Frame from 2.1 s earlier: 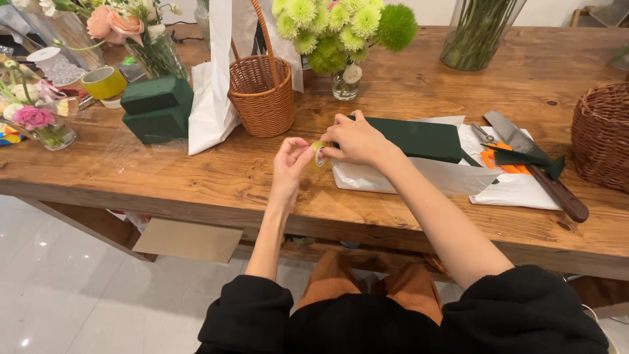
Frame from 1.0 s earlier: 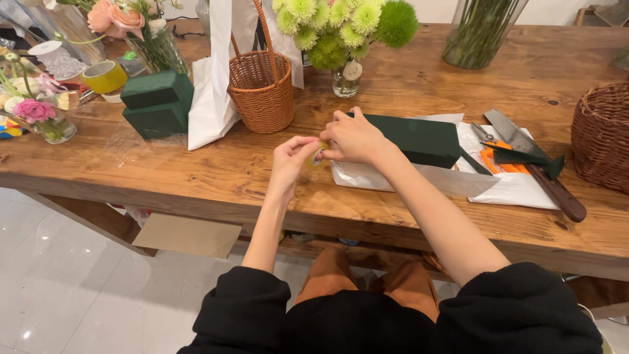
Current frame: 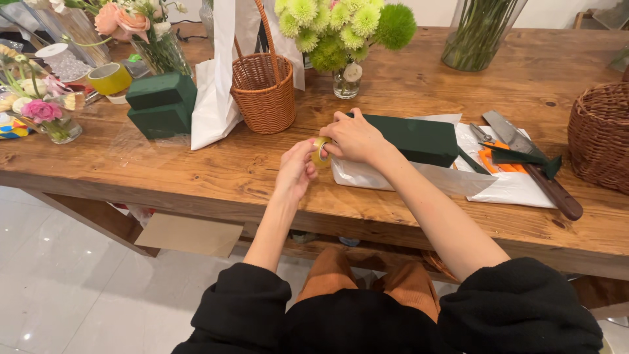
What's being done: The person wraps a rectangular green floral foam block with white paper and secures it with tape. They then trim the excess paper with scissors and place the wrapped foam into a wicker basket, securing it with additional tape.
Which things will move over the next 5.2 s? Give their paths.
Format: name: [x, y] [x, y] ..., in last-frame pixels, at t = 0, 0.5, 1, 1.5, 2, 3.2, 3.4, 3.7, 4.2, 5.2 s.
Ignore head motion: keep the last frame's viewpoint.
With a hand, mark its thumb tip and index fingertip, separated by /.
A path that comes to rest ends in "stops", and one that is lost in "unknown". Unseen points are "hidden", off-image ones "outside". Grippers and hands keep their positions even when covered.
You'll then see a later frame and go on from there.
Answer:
left hand: [318, 147]/[317, 141] [319, 149]/[321, 144] [318, 144]/[322, 145] [318, 146]/[319, 146] [317, 148]/[320, 144] [315, 153]/[320, 144] [316, 146]/[319, 144] [315, 160]/[318, 144] [320, 148]/[319, 150] [319, 149]/[315, 152]

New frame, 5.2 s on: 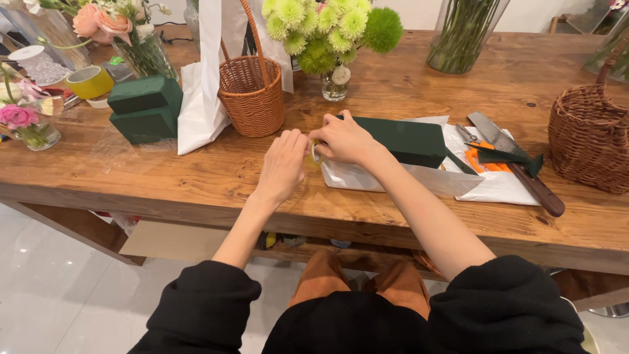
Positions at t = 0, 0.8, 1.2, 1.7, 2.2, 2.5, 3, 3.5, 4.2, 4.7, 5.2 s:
left hand: [308, 150]/[304, 154] [311, 163]/[306, 155] [306, 173]/[302, 177] [287, 146]/[291, 156] [308, 146]/[312, 147] [307, 139]/[312, 144] [306, 149]/[310, 147] [310, 146]/[314, 144] [309, 144]/[313, 143] [311, 159]/[312, 146] [305, 149]/[307, 152]

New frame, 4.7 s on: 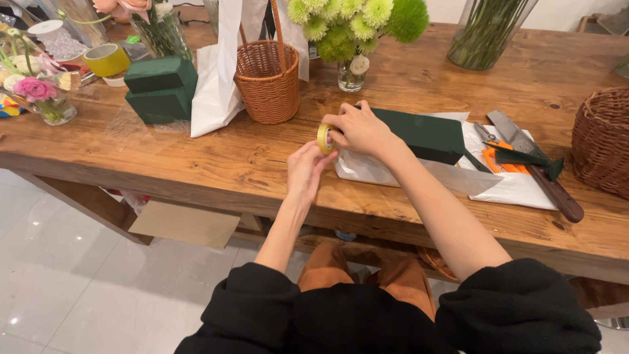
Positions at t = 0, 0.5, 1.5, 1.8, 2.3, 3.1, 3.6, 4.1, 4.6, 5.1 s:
small roll of clear yellowish tape: [325, 139] [325, 137] [324, 137] [322, 140] [321, 143] [322, 150] [315, 160] [296, 170] hidden hidden
white wrapping paper sheet: [432, 173] [433, 175] [433, 176] [432, 176] [434, 174] [430, 182] [428, 181] [386, 173] [396, 177] [410, 173]
left hand: [326, 150]/[327, 137] [322, 139]/[323, 142] [323, 154]/[322, 146] [314, 136]/[312, 139] [324, 123]/[321, 124] [324, 122]/[323, 122] [327, 139]/[321, 133] [312, 150]/[311, 152] [382, 172]/[372, 176] [386, 171]/[370, 174]
right hand: [330, 134]/[333, 132] [328, 135]/[335, 134] [330, 133]/[336, 135] [320, 144]/[317, 122] [318, 135]/[333, 139] [322, 135]/[339, 144] [322, 135]/[341, 144] [320, 130]/[335, 144] [323, 127]/[343, 147] [359, 161]/[345, 144]

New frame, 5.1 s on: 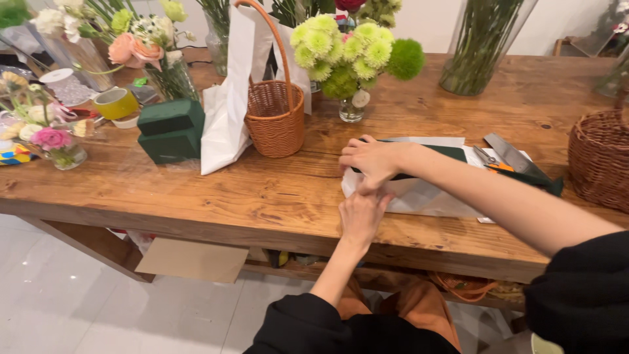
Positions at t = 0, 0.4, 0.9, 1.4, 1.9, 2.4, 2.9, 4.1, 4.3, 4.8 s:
small roll of clear yellowish tape: hidden hidden hidden [341, 202] [307, 202] [323, 158] [337, 151] hidden hidden hidden
long green floral foam block: [411, 157] [410, 173] [411, 158] [409, 159] [407, 158] [409, 160] [403, 159] [409, 161] [405, 164] [399, 170]
white wrapping paper sheet: [413, 198] [414, 197] [412, 202] [407, 202] [401, 201] [404, 201] [399, 193] [412, 193] [409, 195] [398, 203]
left hand: [390, 197]/[374, 201] [384, 203]/[375, 195] [378, 194]/[367, 197] [366, 210]/[345, 214] [314, 196]/[300, 210] [333, 168]/[323, 159] [345, 161]/[337, 157] [353, 159]/[359, 144] [364, 147]/[373, 140] [349, 148]/[358, 138]
right hand: [364, 189]/[348, 174] [380, 193]/[350, 171] [392, 190]/[347, 166] [389, 195]/[346, 165] [384, 196]/[348, 168] [379, 192]/[351, 170] [416, 203]/[449, 124] [401, 121]/[399, 151] [389, 127]/[401, 148] [359, 146]/[367, 150]

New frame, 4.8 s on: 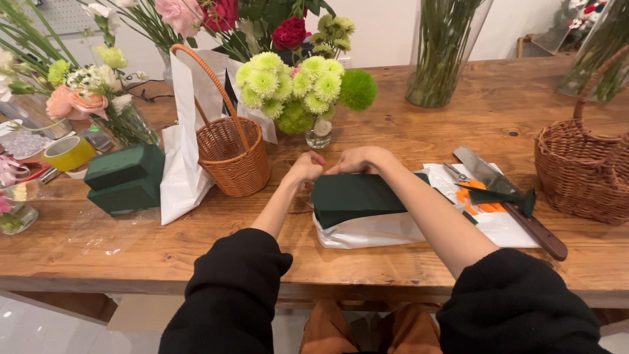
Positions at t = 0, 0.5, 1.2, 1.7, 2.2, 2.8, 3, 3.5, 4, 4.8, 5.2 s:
small roll of clear yellowish tape: hidden [337, 167] [411, 166] [442, 188] [434, 190] [445, 190] [449, 190] [441, 199] [439, 201] [429, 204] [433, 207]
long green floral foam block: [369, 196] [367, 199] [382, 194] [379, 198] [368, 195] [363, 195] [362, 193] [365, 195] [375, 201] [371, 197] [367, 198]
white wrapping paper sheet: [371, 231] [371, 235] [387, 227] [390, 234] [389, 228] [401, 235] [405, 235] [403, 235] [364, 237] [348, 229] [348, 227]
left hand: [317, 175]/[325, 164] [337, 160]/[331, 152] [338, 232]/[346, 174] [414, 253]/[421, 160] [429, 228]/[430, 194] [442, 219]/[436, 186] [440, 209]/[440, 192] [440, 203]/[435, 192] [445, 249]/[448, 239] [445, 238]/[446, 223] [437, 213]/[449, 191]
right hand: [323, 177]/[333, 178] [333, 189]/[342, 185] [411, 169]/[409, 160] [441, 190]/[432, 185] [432, 194]/[431, 193] [428, 184]/[421, 189] [436, 189]/[437, 200] [430, 195]/[427, 199] [438, 202]/[440, 212] [428, 197]/[432, 200] [427, 197]/[428, 201]

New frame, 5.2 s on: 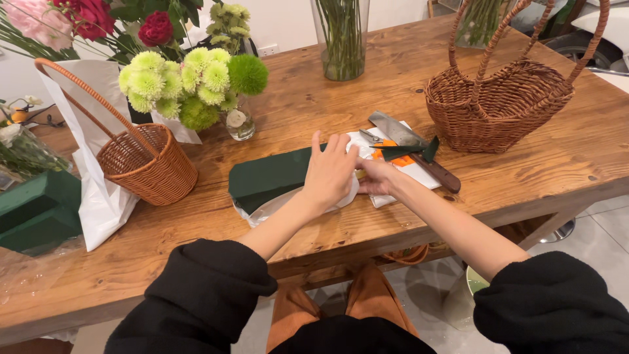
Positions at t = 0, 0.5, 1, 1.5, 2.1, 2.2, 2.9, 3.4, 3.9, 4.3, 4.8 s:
small roll of clear yellowish tape: [357, 171] [359, 174] [361, 178] [361, 199] [357, 206] [358, 205] [358, 205] [351, 214] [315, 216] [322, 209] [308, 223]
white wrapping paper sheet: [276, 206] [279, 205] [323, 207] [322, 207] [315, 204] [314, 204] [312, 204] [314, 204] [329, 195] [270, 212] [270, 212]
left hand: [348, 175]/[353, 152] [359, 203]/[359, 186] [349, 184]/[350, 163] [349, 180]/[353, 159] [358, 198]/[346, 172] [347, 194]/[342, 172] [339, 176]/[341, 166] [340, 171]/[344, 164] [340, 169]/[347, 165] [321, 232]/[317, 215] [324, 239]/[308, 231]
right hand: [347, 163]/[352, 167] [355, 156]/[347, 168] [356, 177]/[349, 179] [358, 200]/[353, 176] [356, 208]/[357, 188] [356, 208]/[356, 188] [358, 207]/[358, 188] [352, 216]/[348, 196] [319, 215]/[330, 200] [339, 209]/[337, 196] [312, 204]/[348, 147]

